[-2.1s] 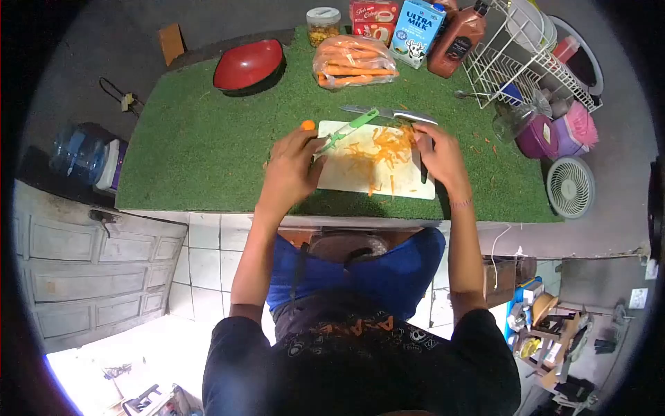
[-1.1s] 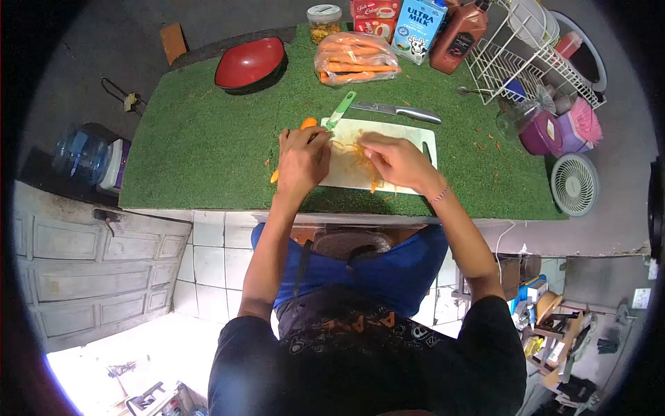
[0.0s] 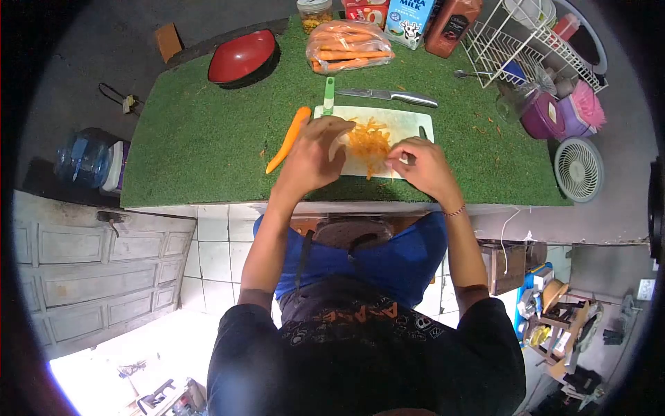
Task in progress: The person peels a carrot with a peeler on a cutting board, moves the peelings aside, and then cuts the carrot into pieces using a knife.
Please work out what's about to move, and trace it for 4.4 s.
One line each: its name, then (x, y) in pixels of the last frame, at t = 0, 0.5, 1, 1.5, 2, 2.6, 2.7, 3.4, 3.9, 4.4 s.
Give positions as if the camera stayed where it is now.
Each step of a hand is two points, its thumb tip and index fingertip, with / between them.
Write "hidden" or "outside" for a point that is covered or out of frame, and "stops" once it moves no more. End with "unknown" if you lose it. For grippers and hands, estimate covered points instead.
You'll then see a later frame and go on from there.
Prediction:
bunch of carrot peelings: (369, 141) (375, 143) (376, 141) (370, 140) (374, 140) (389, 151) (405, 150) (467, 122) stops
left hand: (343, 152)/(352, 126) (371, 181)/(368, 135) (368, 152)/(368, 132) (357, 143)/(350, 130) (359, 158)/(357, 143) (351, 146)/(351, 131) (353, 148)/(353, 133) (350, 152)/(354, 142) (339, 151)/(345, 149) (347, 143)/(351, 137)
right hand: (390, 164)/(393, 156) (389, 170)/(399, 160) (394, 171)/(402, 162) (390, 155)/(395, 155) (378, 163)/(379, 119) (399, 163)/(387, 154) (414, 152)/(402, 141) (479, 120)/(473, 107) (428, 147)/(427, 140) (432, 138)/(432, 137)

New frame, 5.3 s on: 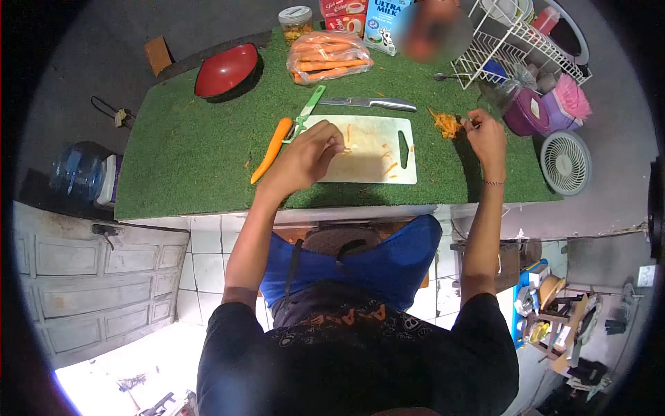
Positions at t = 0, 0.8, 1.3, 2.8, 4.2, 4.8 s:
left hand: (340, 151)/(339, 146) (378, 141)/(372, 136) (445, 111)/(444, 102) (351, 136)/(348, 136) (349, 147)/(350, 130) (406, 138)/(392, 129)
right hand: (468, 121)/(470, 116) (390, 171)/(394, 163) (456, 117)/(456, 117) (458, 115)/(458, 110) (468, 129)/(471, 124) (467, 128)/(470, 125)

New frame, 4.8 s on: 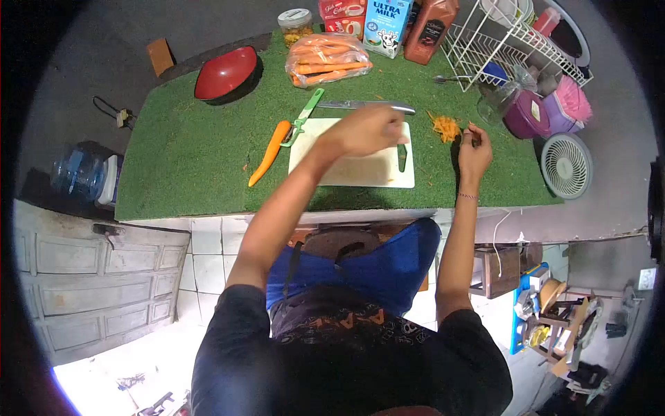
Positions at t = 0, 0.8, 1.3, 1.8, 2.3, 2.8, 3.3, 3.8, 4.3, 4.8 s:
peeled carrot: (270, 153) (271, 145) (261, 141) (320, 155) (330, 154) (329, 154) (345, 147) (349, 145) stops
steel kitchen knife: (364, 104) (364, 104) (364, 104) (364, 104) (364, 104) (365, 105) (393, 110) (378, 144) (373, 145) (368, 142)
left hand: (404, 141)/(390, 132) (276, 146)/(263, 140) (266, 154)/(259, 139) (320, 169)/(318, 146) (328, 169)/(327, 146) (335, 163)/(328, 150) (354, 153)/(348, 142) (356, 153)/(350, 137) (355, 154)/(349, 140) (355, 155)/(349, 143)
right hand: (467, 131)/(469, 128) (432, 115)/(437, 111) (328, 123)/(324, 104) (352, 137)/(345, 127) (456, 119)/(462, 121) (380, 115)/(377, 102) (415, 123)/(411, 109) (395, 163)/(395, 155) (389, 163)/(390, 156) (384, 163)/(386, 158)

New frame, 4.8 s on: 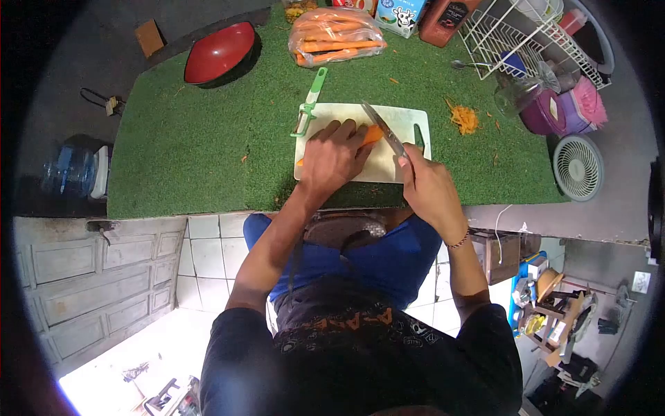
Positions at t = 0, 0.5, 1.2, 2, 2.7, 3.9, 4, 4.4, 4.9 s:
peeled carrot: (366, 136) (367, 136) (360, 134) (370, 139) (368, 152) (367, 150) (365, 152) (377, 138) (380, 139)
steel kitchen knife: (392, 139) (390, 139) (419, 160) (455, 110) (399, 120) (503, 108) (504, 111) (421, 156) (410, 163)
left hand: (369, 147)/(363, 133) (373, 145)/(363, 129) (369, 143)/(361, 124) (372, 153)/(372, 129) (373, 162)/(372, 143) (372, 163)/(372, 142) (368, 160)/(368, 140) (382, 149)/(378, 134) (381, 151)/(380, 137)
right hand: (404, 159)/(404, 153) (393, 158)/(398, 150) (415, 168)/(424, 167) (438, 122)/(446, 122) (386, 141)/(392, 135) (476, 109)/(483, 107) (480, 109)/(481, 108) (419, 164)/(422, 147) (410, 171)/(412, 160)

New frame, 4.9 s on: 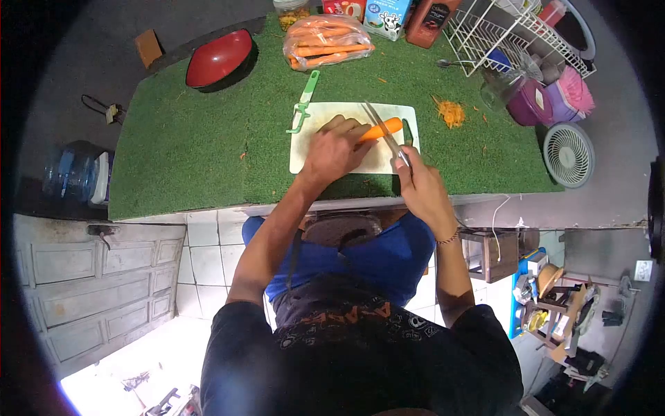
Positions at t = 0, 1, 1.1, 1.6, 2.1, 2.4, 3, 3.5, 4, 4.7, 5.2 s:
peeled carrot: (370, 133) (367, 133) (367, 133) (367, 133) (365, 130) (367, 132) (365, 127) (365, 127) (359, 129) (340, 132) (344, 133)
steel kitchen knife: (393, 142) (386, 142) (385, 142) (383, 141) (378, 138) (381, 143) (376, 136) (380, 144) (374, 139) (380, 141) (365, 135)
left hand: (371, 144)/(369, 131) (365, 143)/(361, 132) (366, 143)/(362, 132) (365, 143)/(360, 133) (363, 139)/(359, 125) (363, 141)/(359, 130) (363, 139)/(359, 122) (361, 139)/(359, 123) (360, 139)/(358, 119) (337, 141)/(332, 125) (350, 142)/(338, 131)
right hand: (399, 161)/(401, 151) (393, 162)/(395, 151) (392, 163)/(394, 151) (388, 161)/(391, 154) (381, 156)/(384, 148) (386, 166)/(391, 161) (377, 155)/(382, 148) (382, 167)/(388, 162) (374, 159)/(379, 154) (387, 164)/(390, 157) (374, 154)/(378, 143)

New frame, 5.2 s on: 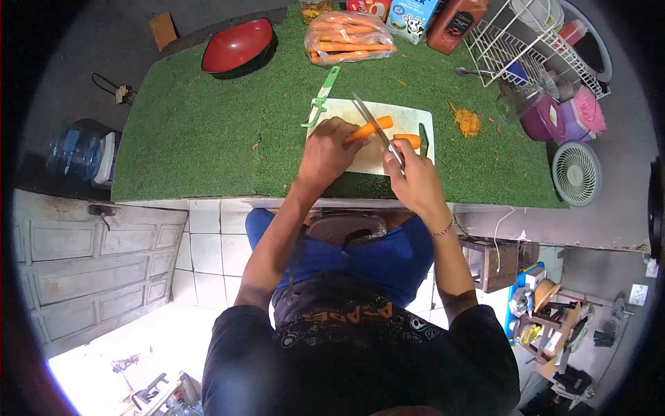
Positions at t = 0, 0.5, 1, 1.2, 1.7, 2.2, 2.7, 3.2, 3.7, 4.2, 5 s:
peeled carrot: (362, 132) (361, 130) (358, 132) (357, 132) (360, 130) (357, 127) (360, 127) (357, 126) (357, 125) (350, 135) (342, 138)
steel kitchen knife: (382, 136) (377, 139) (376, 139) (375, 140) (374, 139) (369, 135) (369, 137) (367, 135) (378, 148) (380, 147) (374, 145)
left hand: (366, 142)/(356, 130) (361, 141)/(352, 129) (360, 140)/(352, 126) (361, 141)/(352, 129) (362, 142)/(354, 129) (356, 138)/(351, 125) (355, 135)/(351, 127) (355, 133)/(352, 126) (356, 130)/(357, 113) (349, 142)/(352, 131) (349, 144)/(339, 136)
right hand: (390, 156)/(394, 145) (386, 163)/(389, 152) (383, 165)/(388, 153) (382, 164)/(387, 154) (382, 164)/(386, 155) (373, 155)/(377, 145) (373, 161)/(378, 151) (369, 158)/(374, 147) (382, 168)/(387, 158) stops

